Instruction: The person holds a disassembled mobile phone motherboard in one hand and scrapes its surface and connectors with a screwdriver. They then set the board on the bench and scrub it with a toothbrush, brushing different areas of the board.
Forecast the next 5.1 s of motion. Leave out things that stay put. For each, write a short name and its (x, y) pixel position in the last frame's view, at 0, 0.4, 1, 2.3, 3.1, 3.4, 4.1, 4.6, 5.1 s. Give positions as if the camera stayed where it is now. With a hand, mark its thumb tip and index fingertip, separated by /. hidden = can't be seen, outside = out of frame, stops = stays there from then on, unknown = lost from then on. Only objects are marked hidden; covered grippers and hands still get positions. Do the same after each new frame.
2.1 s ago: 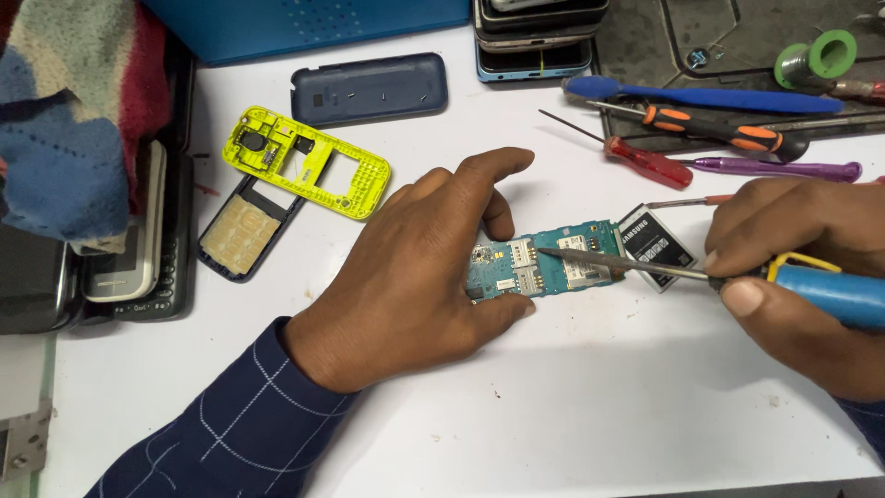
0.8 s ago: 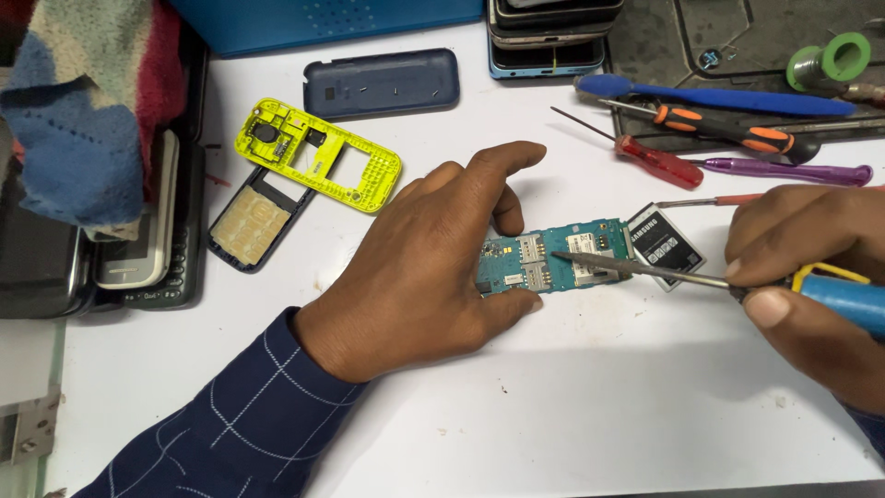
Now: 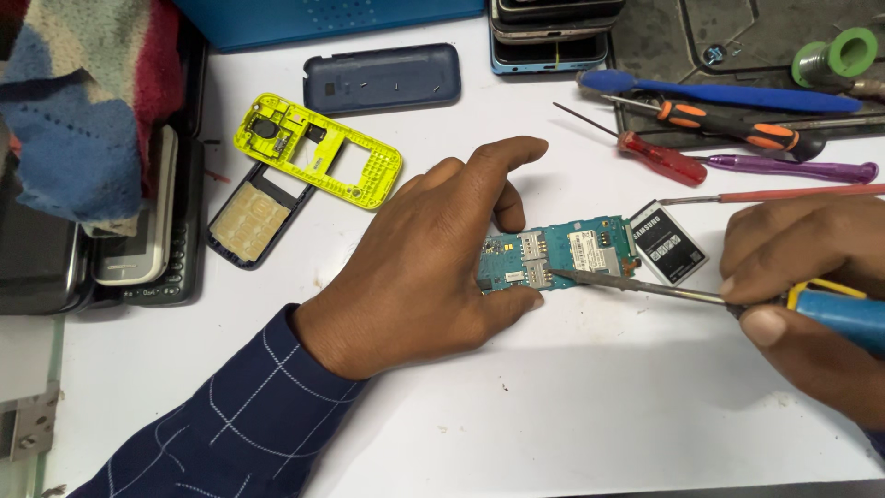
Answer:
screwdriver-like iron with blue and yellow handle: (767, 307) (767, 311) (779, 308) (787, 284) (802, 272) (800, 273) (830, 249) (832, 213) (829, 253)
left hand: (530, 304)/(537, 149) (530, 304)/(537, 150) (530, 305)/(537, 149) (526, 306)/(537, 146) (523, 302)/(537, 142) (524, 302)/(539, 142) (515, 296)/(536, 140) (515, 294)/(537, 137) (499, 289)/(539, 142)
right hand: (742, 307)/(735, 283) (743, 313)/(738, 287) (745, 307)/(740, 280) (775, 280)/(763, 258) (803, 272)/(784, 244) (798, 273)/(781, 246) (847, 225)/(832, 186) (833, 208)/(838, 171) (835, 236)/(829, 208)

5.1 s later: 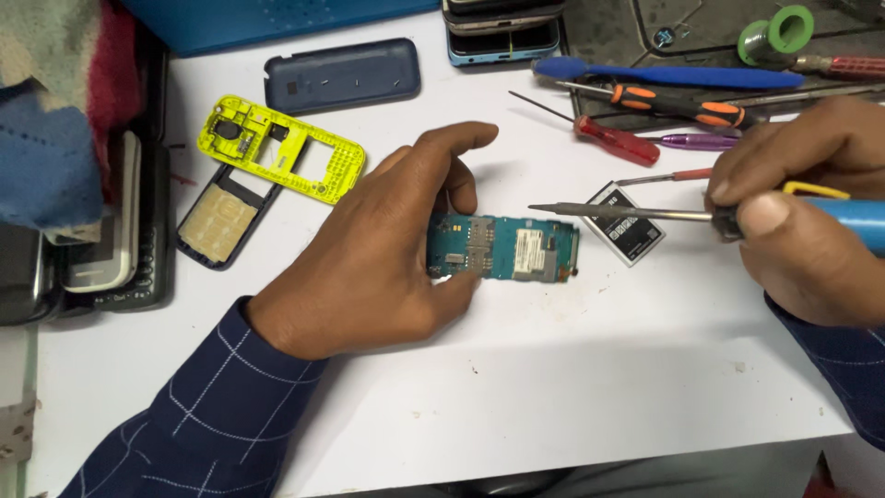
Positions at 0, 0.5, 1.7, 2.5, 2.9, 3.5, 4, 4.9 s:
screwdriver-like iron with blue and yellow handle: (752, 221) (775, 170) (757, 251) (766, 207) (805, 153) (804, 194) (772, 246) (759, 260)
left hand: (460, 273)/(486, 133) (452, 279)/(489, 141) (485, 283)/(498, 143) stops
right hand: (753, 205)/(753, 180) (803, 148)/(753, 142) (746, 241)/(732, 247) (749, 200)/(722, 230) (778, 174)/(761, 129) (803, 165)/(779, 171) (749, 225)/(742, 215) (731, 254)/(733, 240)

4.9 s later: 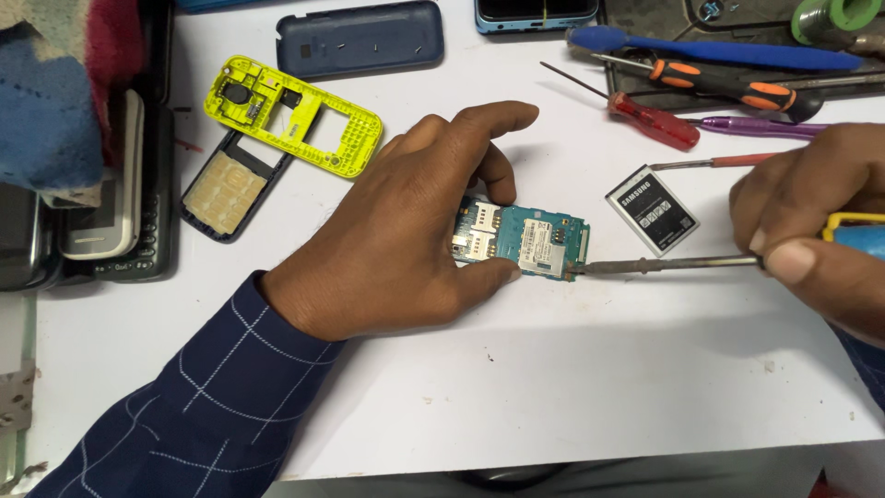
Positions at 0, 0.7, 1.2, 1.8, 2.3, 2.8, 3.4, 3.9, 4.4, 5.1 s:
screwdriver-like iron with blue and yellow handle: (798, 259) (808, 259) (828, 247) (815, 239) (806, 242) (806, 245) (799, 254) stops
right hand: (768, 250)/(771, 236) (777, 246)/(773, 232) (808, 229)/(801, 217) (800, 218)/(787, 208) (782, 225)/(779, 211) (774, 233)/(772, 216) (778, 240)/(768, 222) (773, 242)/(767, 224) stops

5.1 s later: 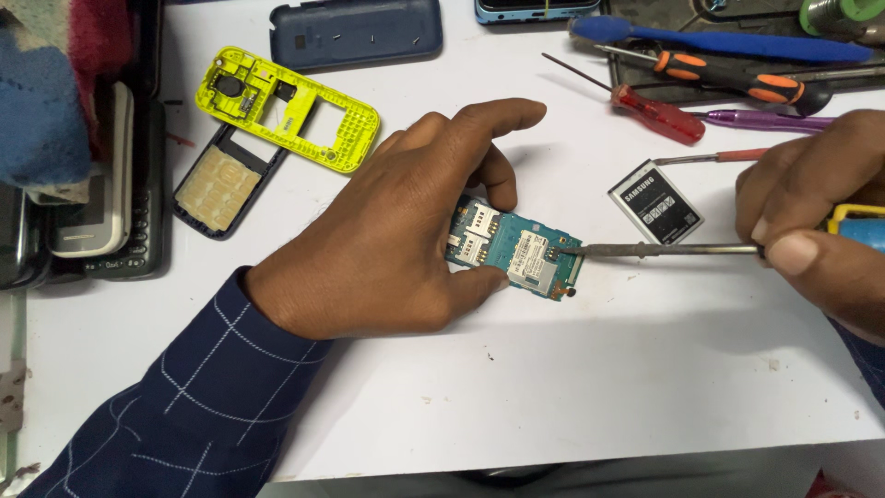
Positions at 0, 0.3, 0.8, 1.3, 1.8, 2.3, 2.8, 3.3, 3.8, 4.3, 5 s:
screwdriver-like iron with blue and yellow handle: (799, 250) (802, 251) (810, 249) (803, 250) (814, 250) (801, 252) (809, 250) (805, 251) (803, 254) (830, 243) (880, 200)
left hand: (499, 276)/(538, 114) (499, 277)/(539, 114) (499, 277)/(537, 115) (498, 277)/(536, 115) (501, 278)/(538, 117) (501, 278)/(538, 114) (499, 277)/(539, 116) (499, 278)/(538, 112) (497, 277)/(536, 113) (506, 296)/(550, 116) (524, 290)/(551, 101)
right hand: (776, 240)/(774, 218) (778, 238)/(776, 219) (787, 236)/(775, 217) (790, 238)/(780, 219) (792, 237)/(781, 218) (785, 243)/(778, 220) (784, 237)/(776, 217) (788, 239)/(780, 218) (777, 244)/(774, 222) (814, 231)/(805, 213) outside/(852, 172)

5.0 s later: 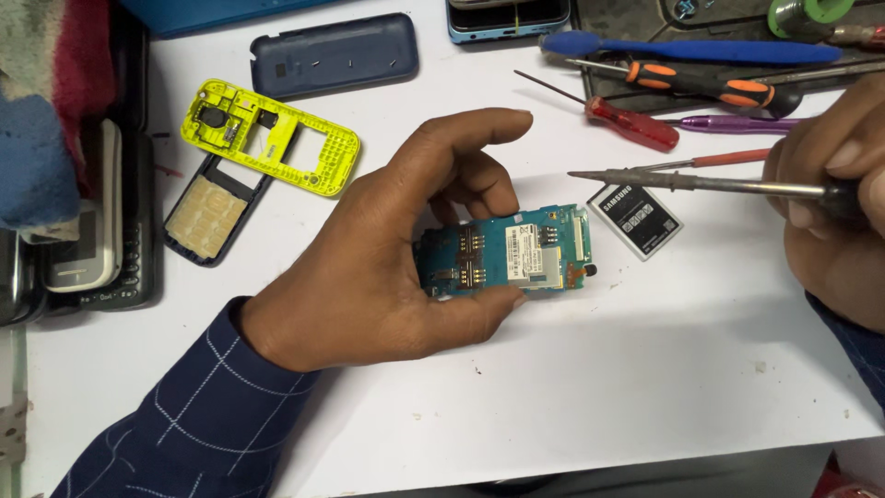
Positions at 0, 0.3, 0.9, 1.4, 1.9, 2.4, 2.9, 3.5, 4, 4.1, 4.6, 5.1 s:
teal phone motherboard: (484, 256) (459, 236) (489, 265) (507, 283) stops
screwdriver-like iron with blue and yellow handle: (857, 198) (841, 180) (800, 205) (775, 279) (749, 284) (740, 279) (740, 275) (740, 274) (740, 276) (741, 277) (781, 304) (817, 282)
left hand: (504, 306)/(518, 123) (490, 265)/(476, 109) (502, 257)/(480, 122) (491, 264)/(499, 128) (494, 261)/(496, 120) stops
right hand: (874, 185)/(829, 170) (856, 150)/(821, 148) (792, 196)/(784, 178) (741, 276)/(752, 240) (719, 307)/(714, 259) (709, 297)/(705, 257) (707, 288)/(709, 253) (703, 294)/(709, 253) (703, 295)/(707, 257) (707, 296)/(705, 259) (738, 320)/(745, 288) (757, 277)/(777, 258)

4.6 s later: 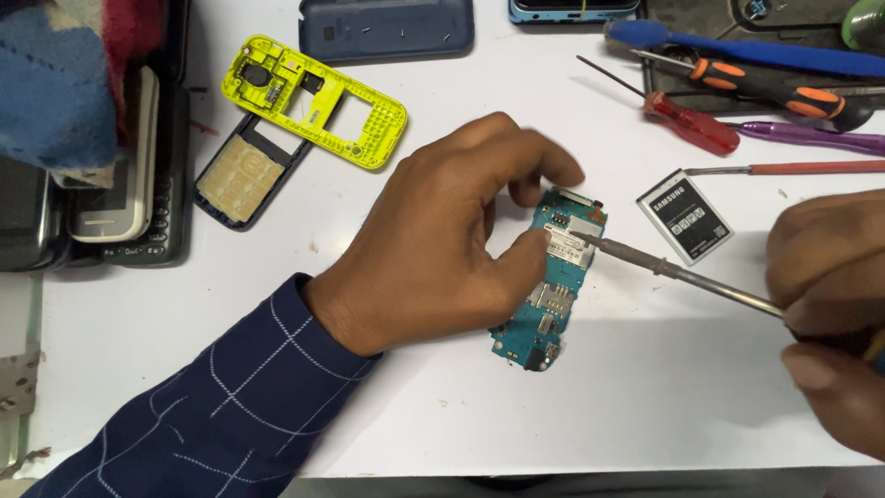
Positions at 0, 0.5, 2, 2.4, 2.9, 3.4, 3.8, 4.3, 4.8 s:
screwdriver-like iron with blue and yellow handle: (826, 328) (861, 308) (775, 312) (768, 310) (775, 310) stops
left hand: (539, 242)/(574, 178) (581, 247)/(581, 224) (537, 245)/(559, 115) stops
right hand: (775, 340)/(790, 307) (794, 297)/(823, 280) (748, 334)/(745, 315) (739, 329)/(742, 311) (737, 324)/(740, 289) (741, 328)/(743, 300) (739, 328)/(743, 302) (740, 327)/(742, 298) (738, 325)/(741, 293)

